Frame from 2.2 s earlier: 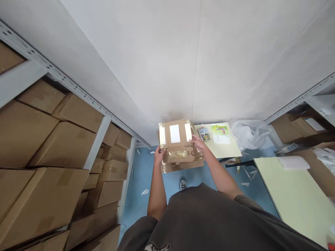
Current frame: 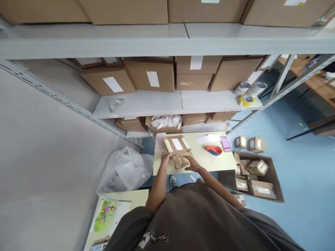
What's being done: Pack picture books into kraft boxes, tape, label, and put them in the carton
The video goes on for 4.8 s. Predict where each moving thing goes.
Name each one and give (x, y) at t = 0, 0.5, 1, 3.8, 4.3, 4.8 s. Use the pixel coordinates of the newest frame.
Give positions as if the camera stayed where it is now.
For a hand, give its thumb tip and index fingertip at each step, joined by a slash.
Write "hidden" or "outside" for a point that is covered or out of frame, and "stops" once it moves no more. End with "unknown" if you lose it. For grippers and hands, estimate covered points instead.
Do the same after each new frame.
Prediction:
small kraft box with white label: (178, 151) (189, 152) (187, 153) (185, 153) (188, 154) (190, 153)
left hand: (173, 152)/(169, 149) (177, 144)/(172, 139) (175, 151)/(171, 148) (178, 150)/(174, 143) (181, 149)/(179, 143) (182, 146)/(179, 143)
right hand: (185, 169)/(183, 157) (205, 159)/(201, 154) (200, 154)/(198, 145) (194, 149)/(193, 150) (197, 151)/(196, 153) (202, 148)/(202, 146)

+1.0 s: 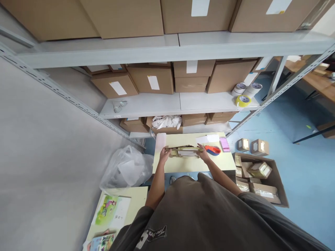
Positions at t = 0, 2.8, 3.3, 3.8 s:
left hand: (172, 149)/(169, 147) (176, 149)/(173, 143) (179, 148)/(177, 142) (180, 146)/(177, 143)
right hand: (197, 153)/(195, 144) (191, 148)/(191, 150) (194, 150)/(193, 152) (200, 147)/(200, 145)

